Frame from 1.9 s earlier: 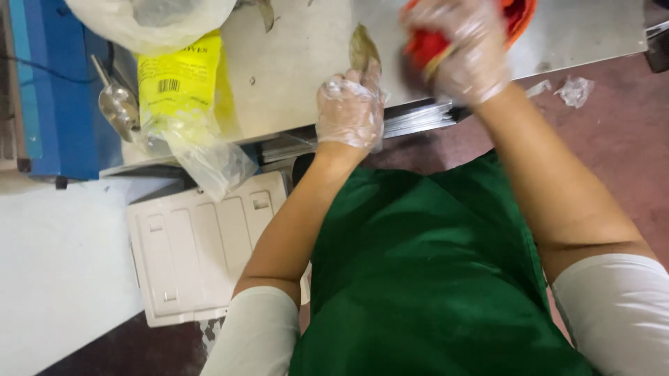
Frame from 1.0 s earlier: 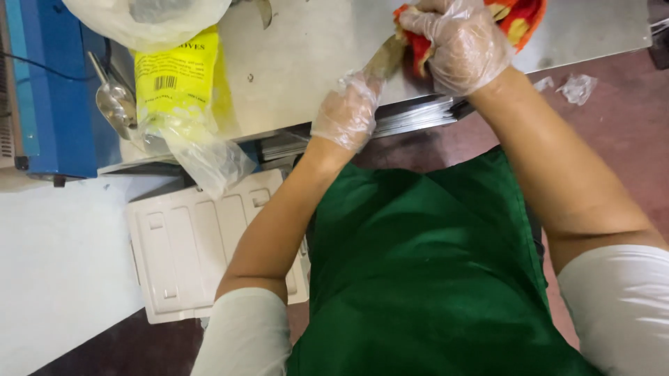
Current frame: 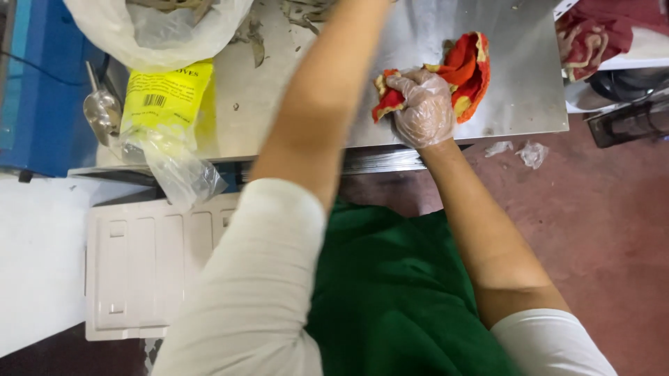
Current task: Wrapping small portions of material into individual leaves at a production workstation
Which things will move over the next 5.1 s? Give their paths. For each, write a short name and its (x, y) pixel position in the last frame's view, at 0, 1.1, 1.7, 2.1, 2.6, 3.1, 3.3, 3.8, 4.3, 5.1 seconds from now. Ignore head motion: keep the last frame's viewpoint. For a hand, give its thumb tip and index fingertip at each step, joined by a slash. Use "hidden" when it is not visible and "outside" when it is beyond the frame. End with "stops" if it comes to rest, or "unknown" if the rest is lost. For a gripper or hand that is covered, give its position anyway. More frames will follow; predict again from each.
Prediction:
red-orange patterned cloth: (452, 79) (437, 82) (424, 93) stops
broad dried bay leaf: hidden (353, 65) (352, 76) (360, 102) (359, 111) (371, 125) (369, 125) (377, 124) (365, 112) (368, 137)
right hand: (390, 89)/(388, 76) (384, 101)/(389, 67) (367, 90)/(362, 75) (379, 92)/(373, 100) (361, 119)/(372, 111) (390, 99)/(403, 126) (388, 98)/(405, 126) (399, 95)/(417, 125) (388, 102)/(400, 124) (375, 102)/(376, 131)

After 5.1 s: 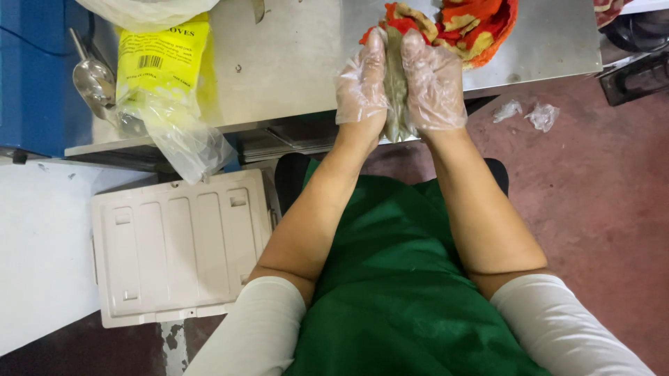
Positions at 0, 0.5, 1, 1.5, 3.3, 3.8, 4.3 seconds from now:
red-orange patterned cloth: (465, 27) (465, 27) (470, 19) (454, 16) (467, 16) stops
broad dried bay leaf: (395, 86) (388, 88) (356, 38) (359, 46) (350, 46) (352, 46) (364, 43)
left hand: (377, 40)/(398, 36) (366, 30)/(373, 34) (313, 49)/(319, 41) (348, 46)/(325, 45) (372, 64)/(326, 35) (373, 66)/(323, 27) (374, 69)/(296, 7)
right hand: (405, 41)/(402, 78) (385, 35)/(405, 74) (379, 32)/outside (371, 31)/(346, 14) (391, 51)/(369, 33) unknown

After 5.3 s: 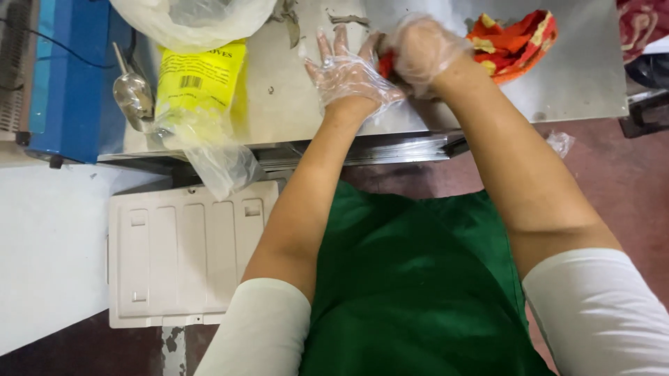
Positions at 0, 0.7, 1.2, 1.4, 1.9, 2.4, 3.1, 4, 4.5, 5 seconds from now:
red-orange patterned cloth: (497, 47) (498, 47) (501, 47) (502, 49) (498, 61) (498, 64) (486, 59) (499, 51) stops
broad dried bay leaf: hidden hidden (392, 55) (396, 61) (402, 73) (400, 73) (401, 61) (393, 69) (394, 65) hidden
left hand: (411, 96)/(375, 31) (411, 94)/(372, 27) (413, 96)/(372, 27) (415, 92)/(373, 30) (396, 59)/(372, 25) (395, 59)/(370, 27) (366, 62)/(382, 59) (404, 119)/(395, 86) (411, 124)/(397, 86) (408, 132)/(394, 96)
right hand: (395, 30)/(376, 38) (397, 57)/(377, 60) (425, 83)/(407, 82) (430, 102)/(428, 93) (426, 112)/(413, 112) (449, 109)/(421, 113) (474, 69)/(485, 62) (418, 82)/(399, 55) (426, 56)/(413, 53) (403, 83)/(392, 61)

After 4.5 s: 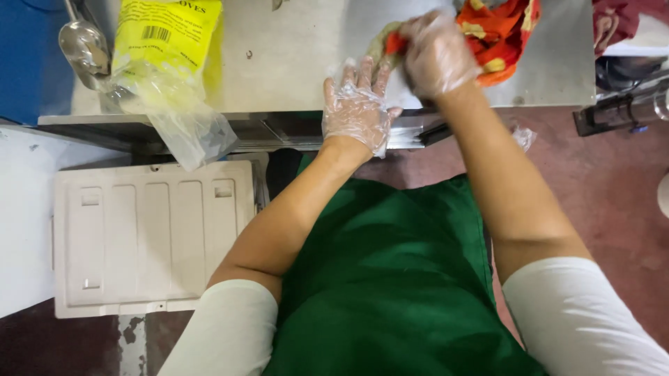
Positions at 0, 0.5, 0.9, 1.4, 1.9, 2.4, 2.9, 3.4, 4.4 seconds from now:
red-orange patterned cloth: (486, 40) (484, 42) (484, 42) (483, 44) (485, 44) (488, 44) (489, 43) (487, 47) (481, 52)
broad dried bay leaf: (383, 44) hidden hidden hidden (376, 62) (383, 43) (380, 42) (374, 51) (386, 47)
left hand: (397, 107)/(384, 66) (394, 114)/(380, 77) (392, 114)/(379, 80) (393, 115)/(379, 81) (393, 114)/(382, 75) (395, 113)/(384, 72) (409, 105)/(384, 86) (370, 38)/(385, 34) (374, 47)/(384, 33)
right hand: (413, 38)/(400, 35) (389, 66)/(378, 42) (385, 63)/(373, 50) (384, 75)/(377, 52) (397, 83)/(390, 53) (398, 51)/(385, 50) (386, 52)/(380, 50) (385, 67)/(377, 71) (380, 68)/(367, 74)

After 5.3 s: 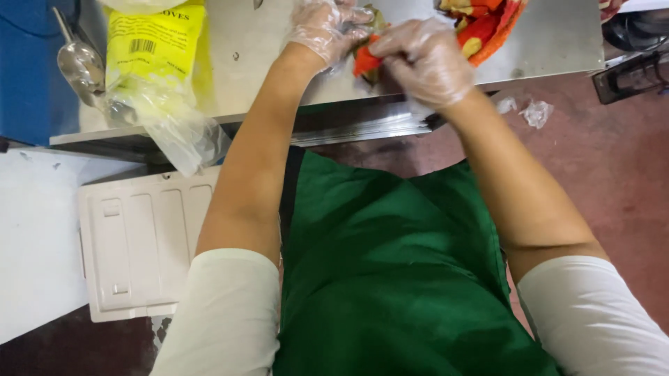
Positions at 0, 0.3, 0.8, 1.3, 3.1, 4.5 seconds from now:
red-orange patterned cloth: (476, 29) (470, 35) (467, 34) (470, 29) (474, 12) (475, 9)
right hand: (388, 57)/(372, 58) (395, 81)/(380, 83) (387, 84)/(372, 89) (407, 67)/(395, 69) (454, 4)/outside (451, 1)/outside

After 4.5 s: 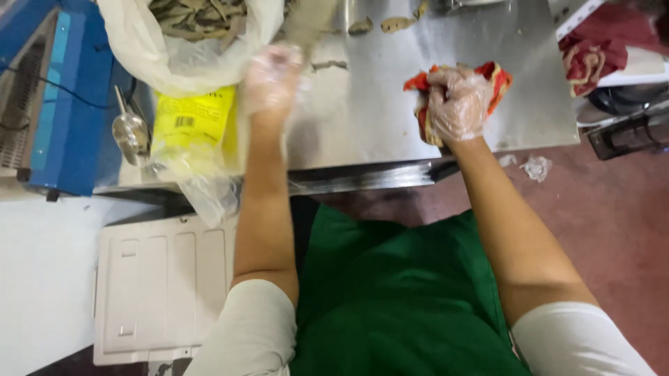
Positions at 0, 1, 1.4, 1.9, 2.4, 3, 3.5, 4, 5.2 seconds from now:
red-orange patterned cloth: (458, 94) (473, 93) (473, 93) (473, 93) (473, 93) (473, 93) (473, 93) (467, 86) (457, 95)
curved gray-green bay leaf: (308, 21) (411, 97) (400, 100) (395, 104) (391, 87) (375, 82) (371, 109) (386, 108) hidden
left hand: (297, 50)/(293, 52) (378, 94)/(383, 99) (397, 112)/(389, 111) (390, 125)/(392, 120) (365, 95)/(356, 106) (339, 83)/(339, 95) (347, 106)/(331, 116) (360, 118)/(356, 119) (376, 123)/(351, 112)
right hand: (439, 85)/(428, 80) (414, 114)/(420, 93) (402, 107)/(408, 94) (403, 121)/(408, 103) (412, 80)/(413, 95) (399, 95)/(406, 95) (390, 104)/(407, 112) (418, 80)/(434, 72) (371, 94)/(380, 91)

